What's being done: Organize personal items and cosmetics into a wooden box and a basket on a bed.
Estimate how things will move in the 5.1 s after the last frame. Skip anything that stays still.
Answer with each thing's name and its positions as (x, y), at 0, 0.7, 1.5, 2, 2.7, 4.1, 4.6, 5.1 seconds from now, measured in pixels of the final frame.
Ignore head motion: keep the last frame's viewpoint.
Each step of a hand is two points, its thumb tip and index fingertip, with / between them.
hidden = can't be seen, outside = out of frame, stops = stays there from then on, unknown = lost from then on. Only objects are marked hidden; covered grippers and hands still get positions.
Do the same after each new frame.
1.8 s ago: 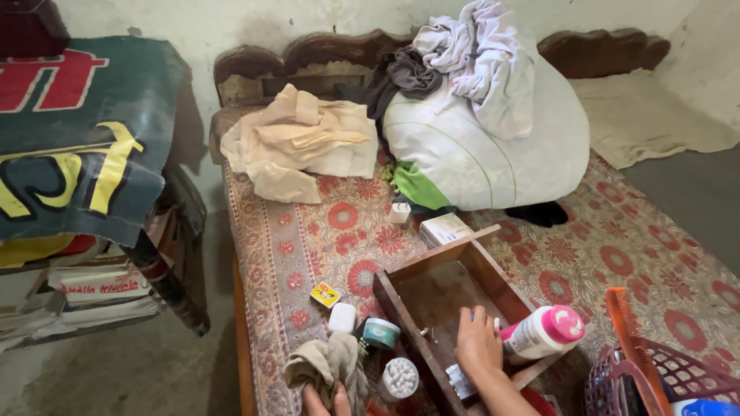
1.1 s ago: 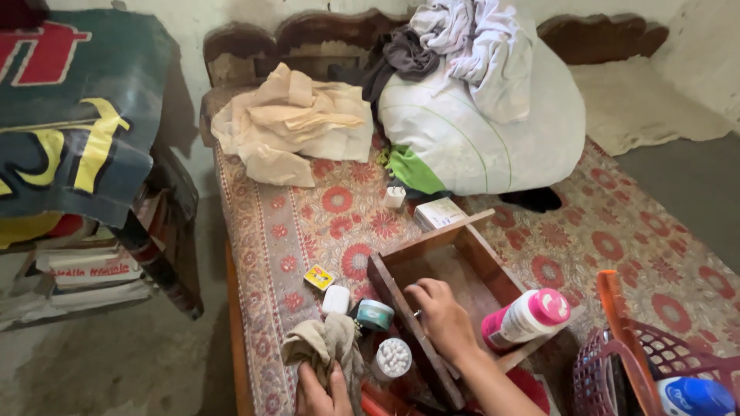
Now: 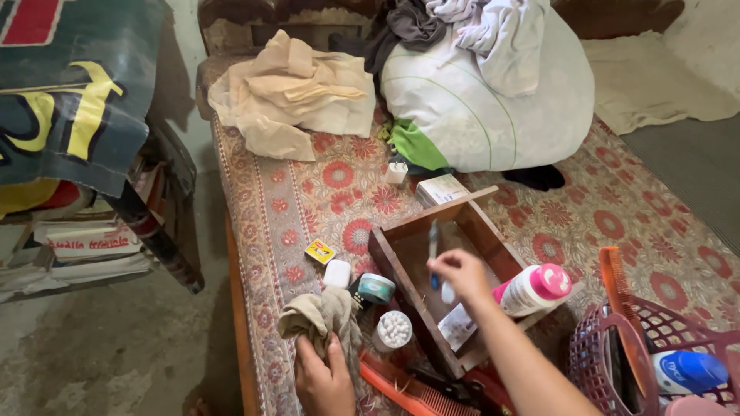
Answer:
grey-beige cleaning rag: (320, 317) (321, 321) (317, 322) (316, 323) (315, 322) (486, 277) (458, 300) (427, 303)
white bottle with pink cap: (530, 290) (530, 290) (530, 290) (530, 290) (530, 290) hidden (473, 344) (484, 334)
dark pen: (434, 243) (333, 251) (343, 253) stops
small white tube: (447, 290) (413, 286) (363, 280) stops
small blue stick: (435, 280) (397, 287) (339, 299) stops
white and purple packet: (458, 326) (458, 326) (438, 324) (428, 314) (409, 297) (377, 359) stops
left hand: (334, 337)/(309, 330) (335, 340)/(314, 334) (330, 341)/(310, 337) (331, 342)/(310, 335) (332, 341)/(310, 336) (468, 269)/(444, 252) (461, 289)/(433, 283) (438, 296)/(435, 280)
right hand: (429, 266)/(434, 266) (348, 280)/(352, 265) (447, 330)/(434, 314) (435, 316)/(421, 288) (405, 306)/(404, 299) (447, 327)/(469, 286) (445, 365)/(474, 305) (458, 354)/(498, 294)

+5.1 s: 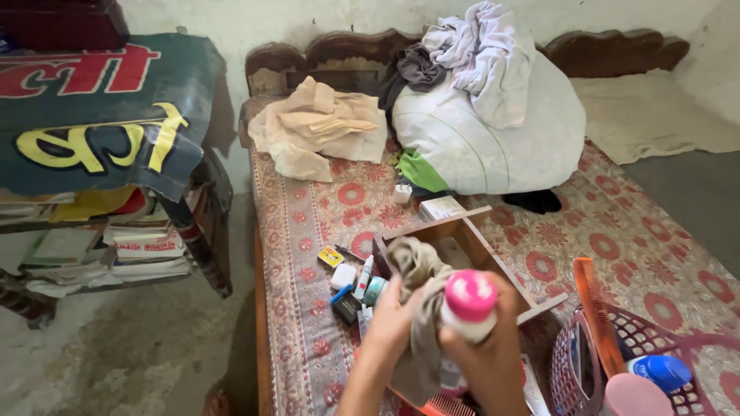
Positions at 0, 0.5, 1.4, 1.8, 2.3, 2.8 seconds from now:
grey-beige cleaning rag: (419, 295) (417, 333) (413, 297) (408, 318) (368, 337) (352, 337)
wooden drawer box: (457, 260) (457, 260) (457, 260) (457, 260) (457, 260) (459, 291)
white bottle with pink cap: (466, 321) (459, 319) (460, 287) (454, 326) (505, 383) (493, 387)
left hand: (427, 287)/(428, 277) (449, 367)/(435, 314) (460, 339)/(427, 306) (456, 372)/(449, 316) (380, 316)/(387, 316) (362, 324)/(368, 321)
right hand: (438, 331)/(473, 281) (467, 292)/(465, 249) (455, 266)/(449, 246) (444, 288)/(432, 258) (485, 370)/(485, 347) (479, 336)/(527, 340)

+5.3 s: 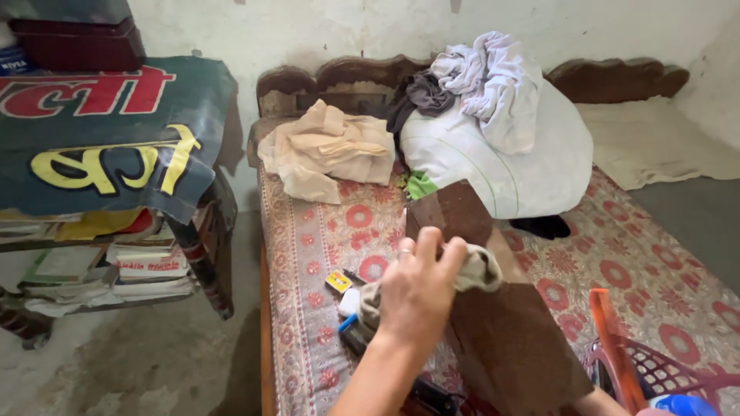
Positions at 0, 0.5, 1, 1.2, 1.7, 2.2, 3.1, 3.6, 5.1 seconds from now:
grey-beige cleaning rag: (457, 272) (459, 262) (385, 307) (373, 318) (373, 318) (373, 318) hidden hidden hidden
wooden drawer box: hidden hidden (496, 280) (474, 221) (272, 160) (146, 104) (9, 0) (34, 39) outside
left hand: (442, 265)/(447, 244) (450, 249)/(461, 239) (405, 306)/(386, 290) (381, 244)/(379, 253) (286, 154)/(211, 196) (147, 86)/(94, 134) (40, 35)/outside (92, 92)/(33, 144) (15, 41)/outside

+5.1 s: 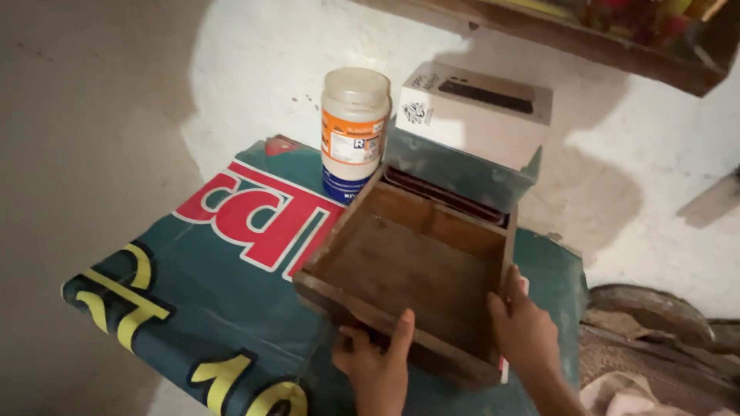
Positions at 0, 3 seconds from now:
wooden drawer box: (410, 272) outside
right hand: (493, 298)/(516, 265) outside

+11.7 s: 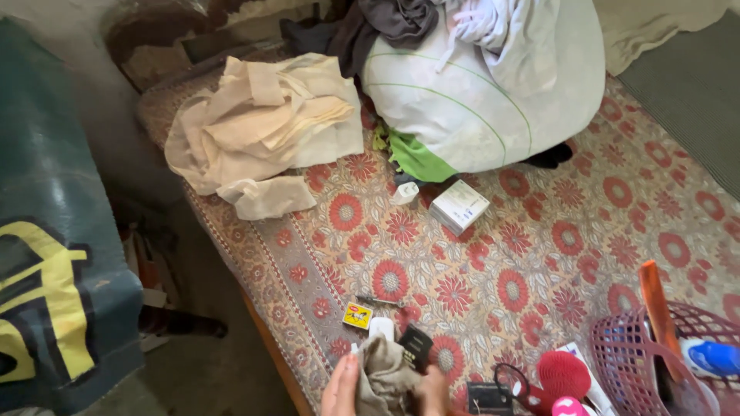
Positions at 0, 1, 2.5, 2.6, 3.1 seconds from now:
grey-beige cleaning rag: (385, 376) (435, 255) (393, 280) (397, 279) (398, 381)
small teal jar: hidden (453, 351) (419, 387) hidden hidden
black carton with gold lettering: (414, 346) hidden (413, 326) (418, 334) (437, 328)
left hand: (350, 362)/(363, 352) (461, 268)/(447, 225) (410, 285)/(403, 279) (407, 284)/(407, 284) (422, 301)/(428, 284)
right hand: (408, 395)/(421, 391) (454, 283)/(451, 265) (425, 337)/(432, 305) (431, 346)/(429, 314) (468, 334)/(466, 314)

